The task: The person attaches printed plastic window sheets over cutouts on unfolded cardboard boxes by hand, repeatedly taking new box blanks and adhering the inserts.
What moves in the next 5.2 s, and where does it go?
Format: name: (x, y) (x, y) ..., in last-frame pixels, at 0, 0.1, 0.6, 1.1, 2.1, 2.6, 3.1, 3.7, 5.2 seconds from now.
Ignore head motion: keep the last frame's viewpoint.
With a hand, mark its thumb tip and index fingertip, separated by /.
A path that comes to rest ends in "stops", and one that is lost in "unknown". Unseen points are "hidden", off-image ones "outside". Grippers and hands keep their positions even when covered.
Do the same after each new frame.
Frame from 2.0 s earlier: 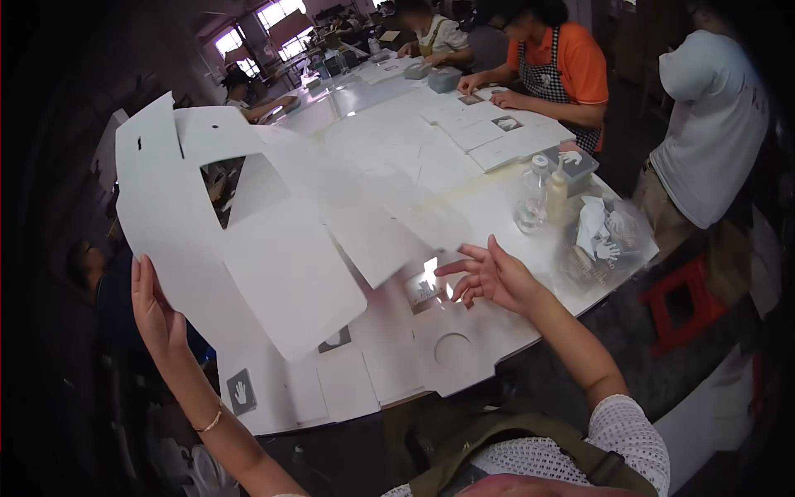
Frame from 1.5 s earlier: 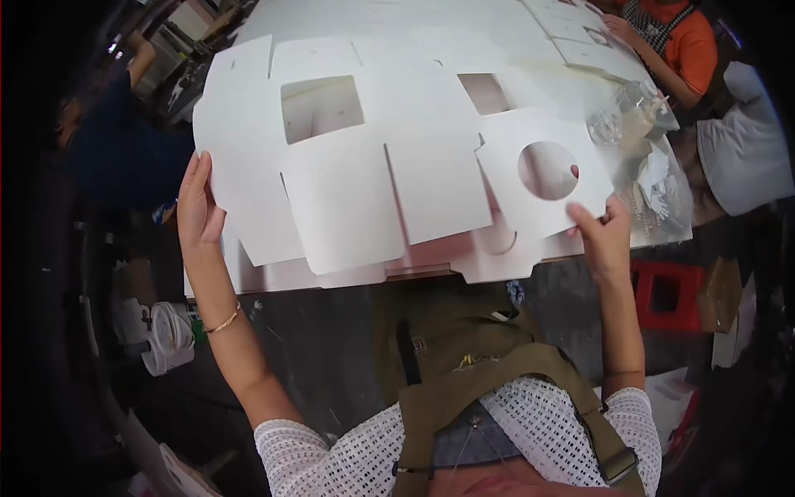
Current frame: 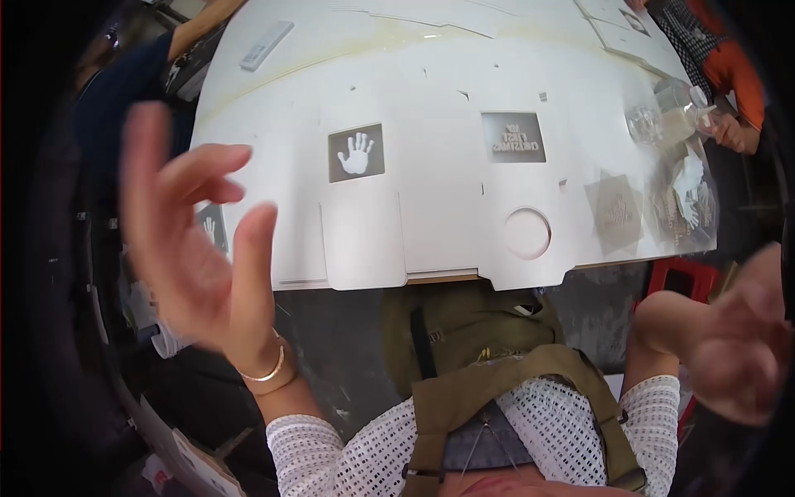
clear "My First Christmas" plastic sheet: hidden hidden hidden hidden (626, 204) (549, 136) (514, 139) stops
left hand: (260, 199)/(188, 120) (205, 317)/(68, 223) (139, 403)/(93, 394) (140, 349)/(86, 287) (554, 253)/(573, 235) (472, 221)/(491, 193) (473, 213)/(488, 178) (477, 216)/(492, 176) (193, 243)/(191, 245)

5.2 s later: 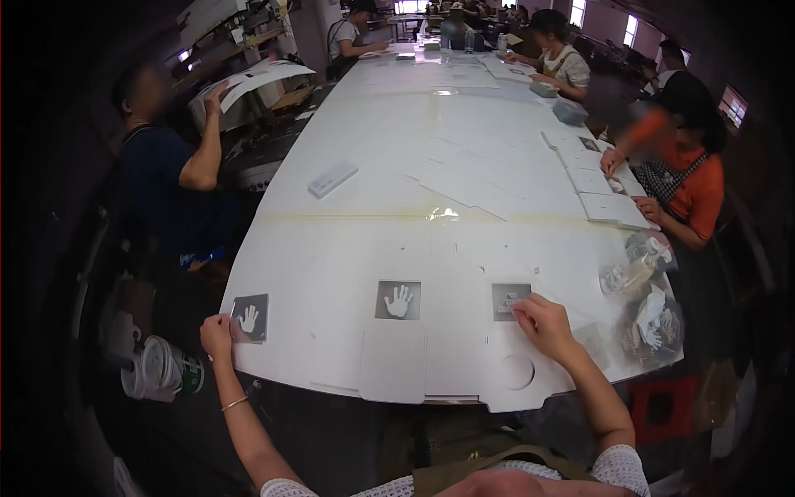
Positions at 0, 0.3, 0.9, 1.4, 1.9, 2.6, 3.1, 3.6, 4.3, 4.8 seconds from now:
clear handprint plastic sheet: (248, 318) (257, 315) (390, 297) (400, 300) (399, 299) (399, 299) (399, 299) (399, 299) hidden hidden
clear handprint plastic sheet: hidden hidden (250, 316) (250, 316) (250, 316) (250, 316) (250, 316) (252, 312) (398, 296) (400, 301)
left hand: (227, 317)/(224, 318) (254, 301)/(260, 299) (344, 318)/(346, 307) (362, 336)/(364, 323) (285, 311)/(280, 299) (227, 307)/(224, 309) (226, 300)/(226, 303) (229, 299)/(227, 296) (358, 307)/(357, 291) (369, 340)/(369, 324)
right hand: (521, 312)/(518, 308) (445, 324)/(435, 307) (412, 276)/(407, 276) (416, 272)/(414, 273) (467, 281)/(465, 283) (687, 334)/(685, 331) (690, 341)/(694, 339) (588, 329)/(582, 328) (425, 268)/(419, 268) (420, 272)/(415, 272)

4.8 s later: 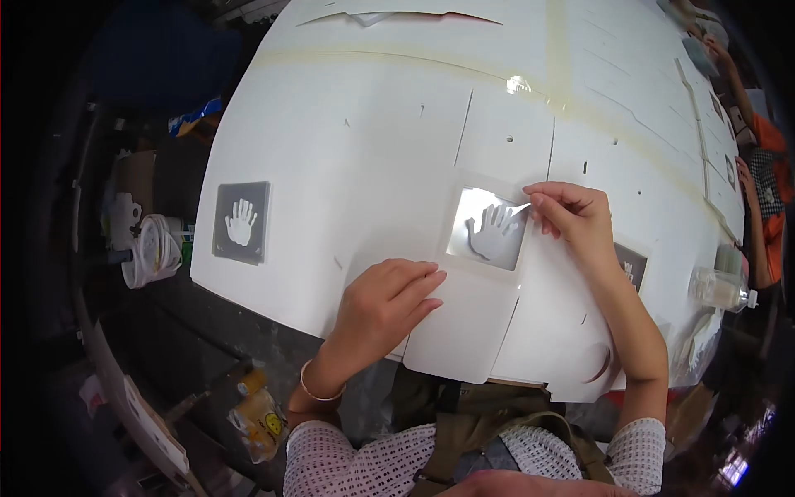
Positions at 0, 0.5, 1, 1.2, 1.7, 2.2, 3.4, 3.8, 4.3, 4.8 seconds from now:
white die-cut cardboard box blank: (404, 10) (404, 10) (404, 10) (404, 10) outside (639, 134) (526, 272) (538, 264) stops
clear "My First Christmas" plastic sheet: hidden hidden hidden hidden hidden hidden hidden (651, 352) (650, 353) (644, 304)
left hand: (434, 300)/(441, 277) (436, 296)/(443, 273) (416, 262)/(429, 236) (361, 64)/(386, 62) outside outside (340, 215)/(331, 198) (332, 203)/(323, 185) (431, 237)/(435, 209) (577, 350)/(604, 334)
right hand: (538, 196)/(527, 193) (535, 198)/(525, 192) (588, 213)/(588, 193) (647, 236)/(644, 225) (691, 269)/(688, 260) (724, 286)/(703, 267) (615, 377)/(634, 353) (667, 371)/(681, 354) (662, 372)/(670, 368) (682, 305)/(678, 299)

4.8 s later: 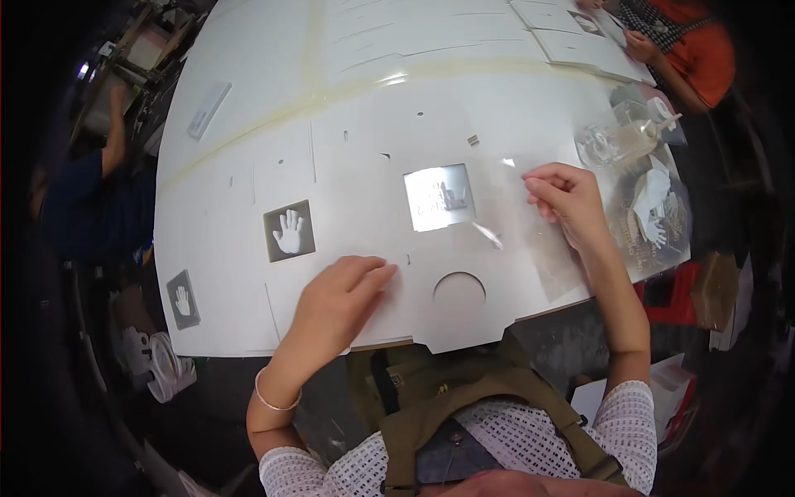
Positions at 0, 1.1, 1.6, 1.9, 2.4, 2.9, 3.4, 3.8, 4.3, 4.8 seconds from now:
clear "My First Christmas" plastic sheet: (478, 209) (440, 198) stops
clear handprint plastic sheet: (183, 299) (183, 299) (183, 299) (183, 299) (190, 296) (207, 295) (282, 235) stops
left hand: (375, 291)/(387, 264) (393, 273)/(407, 248) (391, 282)/(403, 252) (213, 288)/(198, 272) (183, 313)/(178, 315) (178, 303)/(185, 296) (247, 294)/(236, 278) (269, 302)/(252, 278) (281, 303)/(262, 276) (279, 300)/(261, 275)
right hand: (534, 181)/(529, 179) (474, 178)/(471, 174) (477, 174)/(482, 131) (496, 164)/(494, 138) (476, 199)/(466, 192) (314, 281)/(298, 254) (295, 202)/(297, 202) (300, 200)/(299, 200) (302, 201)/(300, 201) (310, 206)/(287, 184)

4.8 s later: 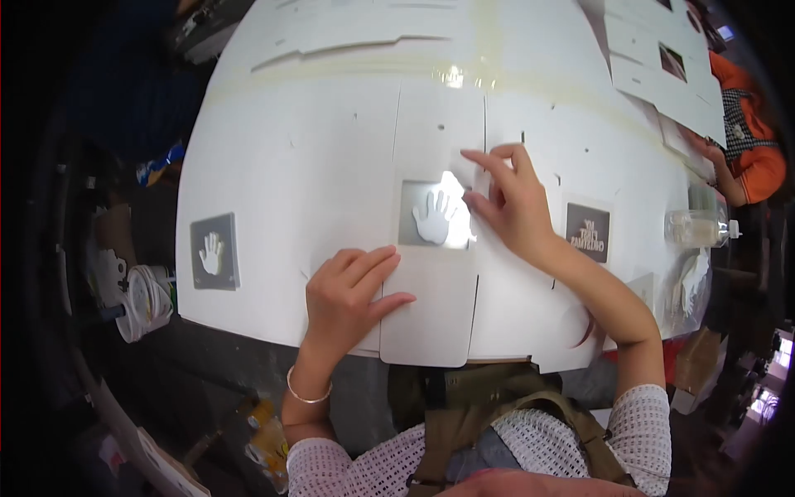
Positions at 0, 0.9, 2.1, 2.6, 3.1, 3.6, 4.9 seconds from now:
white die-cut cardboard box blank: (360, 27) (366, 11) (525, 266) (498, 263) (493, 257) (500, 234) (500, 234)
left hand: (404, 295)/(393, 259) (337, 34)/(344, 34) (263, 190)/(271, 180) (305, 208)/(300, 198) (305, 205)/(292, 192) (286, 215)/(279, 193) (472, 289)/(487, 264)
right hand: (480, 196)/(471, 162) (667, 214)/(665, 208) (640, 334)/(652, 284) (609, 330)/(620, 291) (605, 323)/(619, 288) (658, 303)/(667, 284) (661, 293)/(669, 283)

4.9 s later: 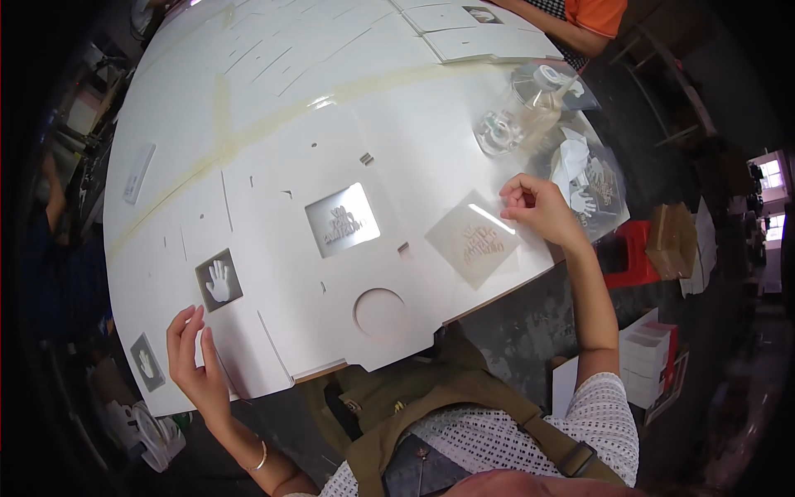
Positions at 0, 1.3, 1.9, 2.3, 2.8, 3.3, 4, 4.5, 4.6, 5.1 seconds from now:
clear "My First Christmas" plastic sheet: (477, 236) (513, 171) (344, 220) (343, 222) (351, 182) hidden (372, 208) (345, 223) stops
left hand: (204, 331)/(202, 311) (431, 204)/(439, 194) (286, 297)/(285, 269) (307, 307)/(305, 276) (305, 322)/(303, 292) (295, 370)/(296, 351) (303, 351)/(301, 328) (316, 307)/(315, 278) stops
right hand: (506, 217)/(510, 201) (550, 140)/(545, 136) (362, 171)/(360, 172) (360, 172)/(359, 172) (397, 117)/(391, 112) unknown

